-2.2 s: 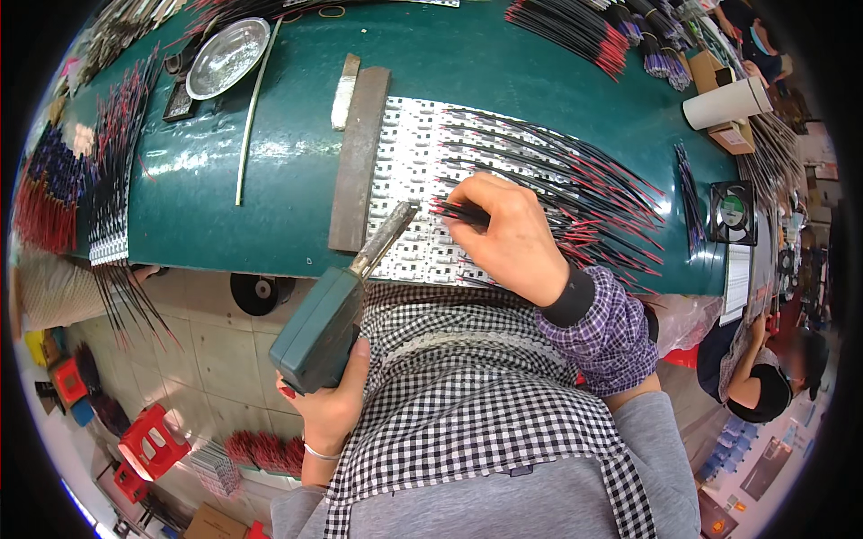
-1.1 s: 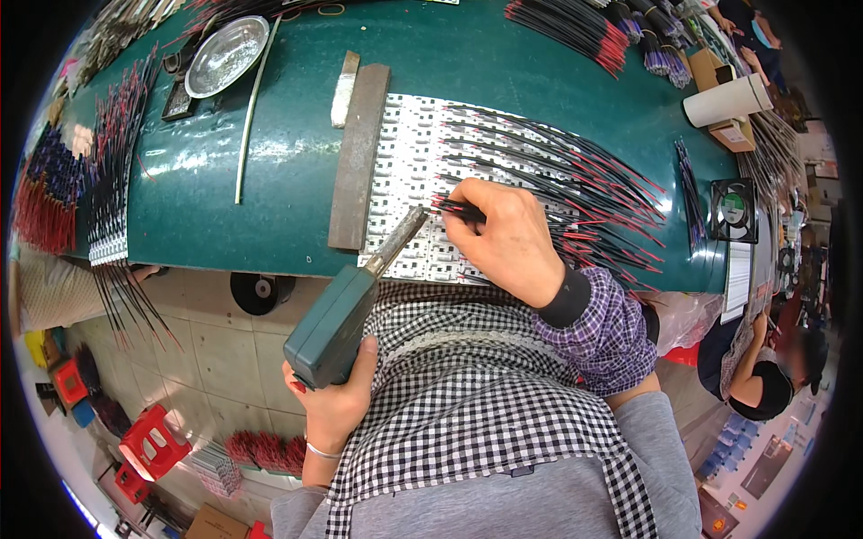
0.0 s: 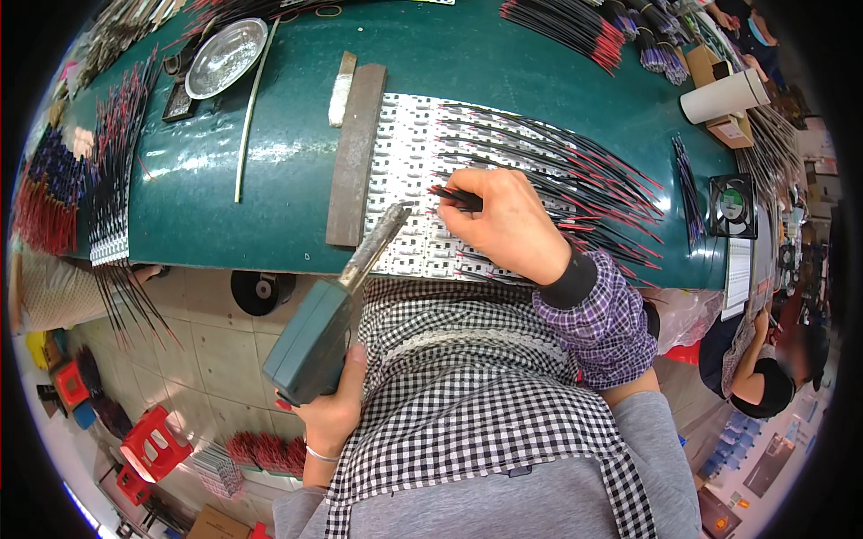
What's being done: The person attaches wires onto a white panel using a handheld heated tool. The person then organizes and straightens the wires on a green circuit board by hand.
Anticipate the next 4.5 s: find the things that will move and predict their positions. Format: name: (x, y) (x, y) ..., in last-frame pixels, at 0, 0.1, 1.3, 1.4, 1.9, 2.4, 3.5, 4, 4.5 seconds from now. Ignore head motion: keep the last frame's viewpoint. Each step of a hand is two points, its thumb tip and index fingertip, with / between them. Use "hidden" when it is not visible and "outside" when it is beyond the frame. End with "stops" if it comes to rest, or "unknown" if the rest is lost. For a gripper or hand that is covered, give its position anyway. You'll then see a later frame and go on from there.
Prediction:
teal soldering gun: (320, 327) (316, 330) (331, 331) (334, 332) (335, 334) (338, 335) (318, 347) (321, 348) (339, 345)
bunch of black wires with red tips: (462, 199) (462, 201) (460, 224) (459, 224) (458, 223) (460, 214) (456, 237) stops
left hand: (356, 350)/(333, 333) (351, 352)/(328, 331) (361, 358)/(331, 331) (363, 358)/(335, 331) (367, 356)/(349, 347) (366, 356)/(351, 347) (350, 368)/(319, 339) (355, 372)/(325, 343) (365, 371)/(341, 345)
right hand: (447, 207)/(455, 197) (448, 207)/(456, 198) (443, 232)/(453, 222) (444, 232)/(454, 224) (444, 230)/(456, 223) (445, 222)/(457, 221) (444, 244)/(447, 230) (444, 248)/(449, 233) (442, 246)/(454, 244)

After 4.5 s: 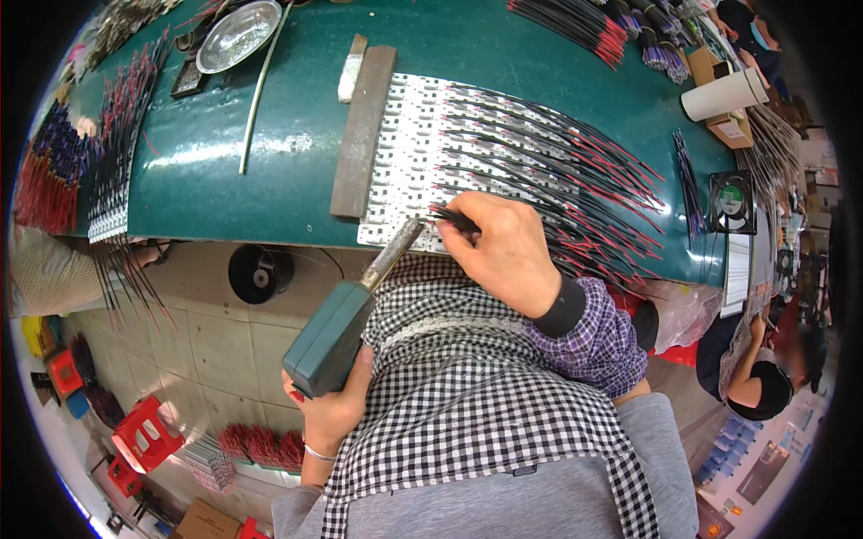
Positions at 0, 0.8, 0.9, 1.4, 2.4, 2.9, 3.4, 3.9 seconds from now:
teal soldering gun: (337, 327) (337, 334) (341, 334) (332, 338) (325, 347) (338, 340) (332, 346) (343, 344)
left hand: (363, 356)/(338, 328) (366, 354)/(350, 343) (367, 352)/(354, 344) (364, 355)/(347, 344) (358, 364)/(337, 349) (364, 361)/(347, 349) (362, 363)/(345, 353) (370, 365)/(355, 358)

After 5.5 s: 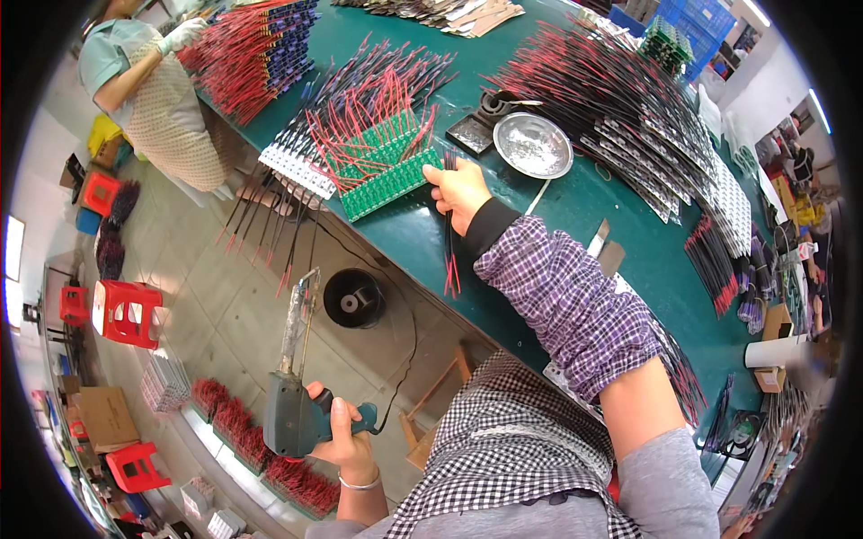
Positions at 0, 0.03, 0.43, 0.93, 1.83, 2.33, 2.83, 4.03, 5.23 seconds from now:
teal soldering gun: (293, 404) (291, 404) (289, 403) (361, 411) (432, 378) (425, 361) (374, 175) (415, 187) (417, 201)
bunch of black wires with red tips: (449, 229) (449, 229) (617, 240) (613, 271) (598, 278) (598, 277) (654, 268) hidden hidden
green circuit board with red wires: (384, 167) (385, 166) (548, 247) (613, 346) (605, 354) (601, 353) (597, 351) (591, 344) (590, 345)
left hand: (333, 403)/(296, 388) (332, 402)/(296, 389) (327, 390)/(294, 377) (392, 392)/(367, 368) (446, 375)/(429, 347) (439, 356)/(426, 329) (386, 186)/(387, 183) (403, 215)/(376, 190) (553, 322)/(544, 315)
right hand: (422, 167)/(431, 171) (422, 167)/(431, 169) (579, 186)/(580, 199) (593, 282)/(583, 281) (585, 298)/(575, 294) (584, 302)/(576, 290) (646, 275)/(642, 261) (603, 373)/(624, 336) (606, 383)/(615, 370)

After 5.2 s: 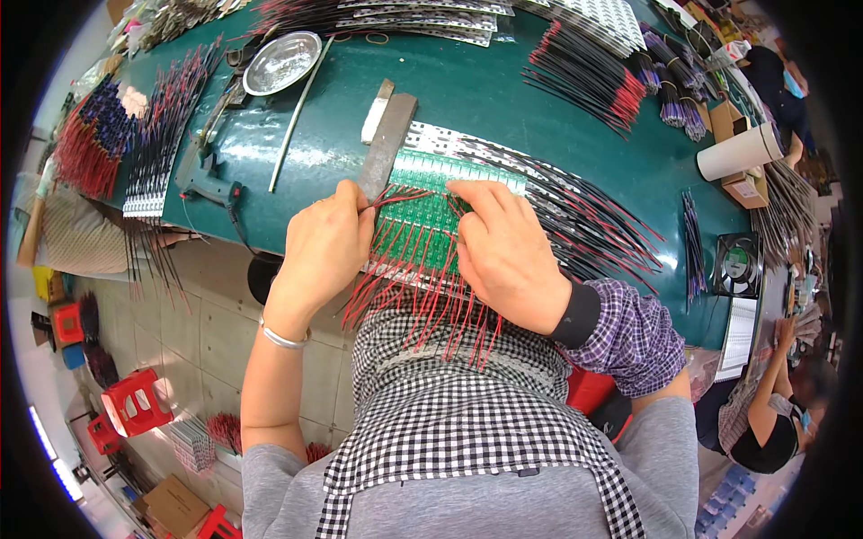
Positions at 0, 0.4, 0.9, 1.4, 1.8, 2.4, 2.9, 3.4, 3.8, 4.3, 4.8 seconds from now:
green circuit board with red wires: (438, 216) (436, 215) (441, 217) (444, 217) (442, 226) (443, 228) (442, 228) (444, 226) (444, 231) stops
left hand: (367, 211)/(354, 208) (369, 210)/(356, 207) (369, 208)/(355, 206) (371, 214)/(356, 216) (371, 232)/(356, 237) (388, 241)/(362, 233) (376, 243)/(352, 240) (367, 251)/(356, 225) (363, 248)/(369, 234) (347, 239)/(352, 249) (297, 205)/(316, 181)
right hand: (466, 252)/(467, 232) (479, 256)/(483, 241) (510, 236)/(494, 206) (494, 254)/(485, 217) (502, 253)/(488, 227) (500, 238)/(492, 215) (501, 241)/(484, 217) (507, 253)/(486, 223) (513, 239)/(494, 218) (514, 222)/(497, 212) (505, 245)/(505, 211)

